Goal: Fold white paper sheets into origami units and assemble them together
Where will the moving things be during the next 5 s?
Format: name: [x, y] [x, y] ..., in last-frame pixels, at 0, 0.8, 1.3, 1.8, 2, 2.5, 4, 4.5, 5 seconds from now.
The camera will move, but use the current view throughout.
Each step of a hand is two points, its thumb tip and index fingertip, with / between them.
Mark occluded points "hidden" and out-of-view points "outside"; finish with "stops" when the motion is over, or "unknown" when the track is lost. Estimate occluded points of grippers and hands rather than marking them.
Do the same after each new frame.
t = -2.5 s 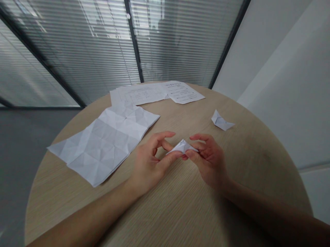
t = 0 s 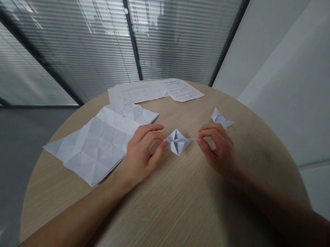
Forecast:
white origami paper boat: [177, 141] [181, 132] [181, 133] [184, 138] [201, 120] [213, 120] stops
creased white paper sheet: [109, 141] [109, 141] [109, 141] [109, 141] [109, 141] [109, 141] [100, 135] [98, 135] [94, 130]
left hand: [163, 141]/[164, 142] [153, 131]/[155, 133] [152, 133]/[156, 136] [155, 134]/[157, 136] [156, 134]/[156, 135] [156, 134]/[156, 134] [135, 133]/[132, 143] [128, 134]/[131, 142] [131, 134]/[126, 143]
right hand: [200, 138]/[199, 142] [210, 130]/[209, 132] [208, 137]/[208, 139] [209, 133]/[209, 135] [222, 122]/[222, 123] [228, 121]/[228, 123] [227, 122]/[227, 118] [226, 122]/[226, 119] [225, 122]/[224, 119]

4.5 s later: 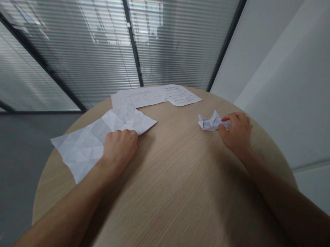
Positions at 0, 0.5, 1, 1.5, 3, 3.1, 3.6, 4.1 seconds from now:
creased white paper sheet: [103, 138] [99, 133] [132, 121] hidden [182, 179] [182, 180] [182, 163] [176, 145]
left hand: [130, 137]/[133, 144] [133, 137]/[128, 145] [127, 121]/[126, 132] unknown
right hand: [222, 124]/[222, 121] [220, 125]/[220, 122] [221, 123]/[221, 120] [222, 122]/[223, 120] [221, 177]/[201, 163] [220, 177]/[202, 163] [209, 161]/[202, 161] [198, 151]/[202, 137]

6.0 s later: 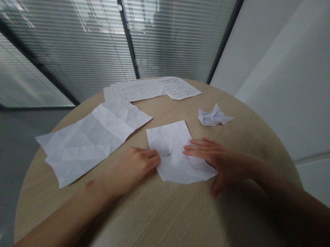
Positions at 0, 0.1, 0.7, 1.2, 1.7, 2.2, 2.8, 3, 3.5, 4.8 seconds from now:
creased white paper sheet: [174, 152] [174, 152] [175, 143] [176, 142] [175, 145] [177, 142] [175, 143] [174, 141] [174, 137] [167, 136]
left hand: [154, 164]/[154, 171] [151, 164]/[154, 171] [153, 148]/[159, 127] [166, 158]/[166, 140] [165, 160]/[161, 138] [165, 160]/[158, 131] [165, 161]/[155, 123] [164, 160]/[154, 121] [159, 153]/[161, 144] [170, 163]/[175, 159]
right hand: [212, 199]/[184, 155] [211, 194]/[184, 155] [192, 147]/[190, 123] [184, 162]/[171, 163] [199, 155]/[193, 159] [192, 141]/[197, 120] [194, 139]/[193, 137] [196, 136]/[198, 138] [200, 139]/[202, 137] [192, 146]/[184, 144]

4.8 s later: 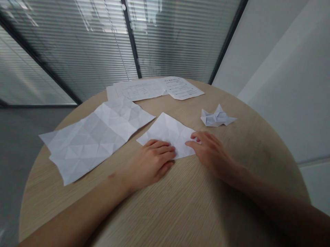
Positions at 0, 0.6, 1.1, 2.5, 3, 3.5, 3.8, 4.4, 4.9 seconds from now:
creased white paper sheet: [170, 135] [174, 143] [176, 146] [176, 148] [176, 144] [177, 147] [177, 146] [180, 149] [181, 147]
left hand: [173, 163]/[178, 159] [162, 180]/[183, 166] [166, 151]/[172, 140] [181, 167]/[169, 149] [181, 168]/[175, 153] [166, 154]/[152, 152] [163, 149]/[150, 152] [166, 150]/[157, 146] [164, 145]/[160, 127]
right hand: [195, 146]/[186, 144] [184, 160]/[183, 145] [183, 164]/[181, 147] [186, 149]/[182, 141] [190, 155]/[175, 148] [207, 150]/[197, 149] [197, 143]/[196, 139] [197, 147]/[193, 125] [196, 141]/[199, 145]

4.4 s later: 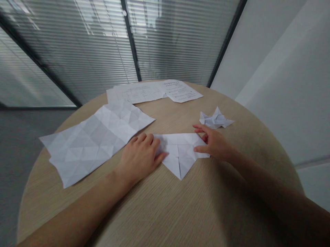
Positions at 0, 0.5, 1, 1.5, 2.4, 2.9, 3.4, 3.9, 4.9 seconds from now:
creased white paper sheet: [179, 151] [180, 149] [180, 148] [175, 145] [176, 143] [176, 128] [180, 143] [185, 152] [176, 155]
left hand: [166, 152]/[156, 148] [164, 147]/[160, 130] [156, 148]/[156, 154] [159, 149]/[163, 143] [169, 157]/[173, 151] [168, 143]/[171, 146] [180, 148]/[188, 149] [176, 160]/[182, 151] [156, 156]/[165, 159]
right hand: [196, 149]/[192, 127] [195, 143]/[198, 147] [198, 151]/[192, 152] [192, 150]/[198, 156] [198, 152]/[192, 154] [204, 137]/[204, 130] [178, 155]/[183, 147] [179, 158]/[181, 147] [197, 150]/[187, 154]

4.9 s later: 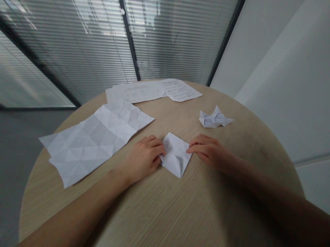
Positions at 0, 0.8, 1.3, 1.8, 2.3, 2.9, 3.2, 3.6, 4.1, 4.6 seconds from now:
creased white paper sheet: [176, 154] [175, 154] [176, 155] [178, 155] [177, 147] [184, 158] [179, 152] [178, 150] [180, 149] [178, 153]
left hand: [156, 155]/[165, 158] [158, 160]/[168, 163] [167, 162]/[176, 157] [175, 182]/[178, 161] [173, 156]/[168, 163] [169, 157]/[171, 158] [168, 156]/[167, 162] [168, 149]/[162, 159] [170, 162]/[172, 161] [172, 166]/[174, 159]
right hand: [197, 149]/[187, 153] [182, 166]/[179, 169] [188, 167]/[185, 169] [197, 153]/[184, 152] [187, 153]/[188, 140] [190, 145]/[183, 136] [181, 165]/[177, 160] [179, 166]/[169, 159] [186, 169]/[175, 165] [198, 164]/[179, 155]

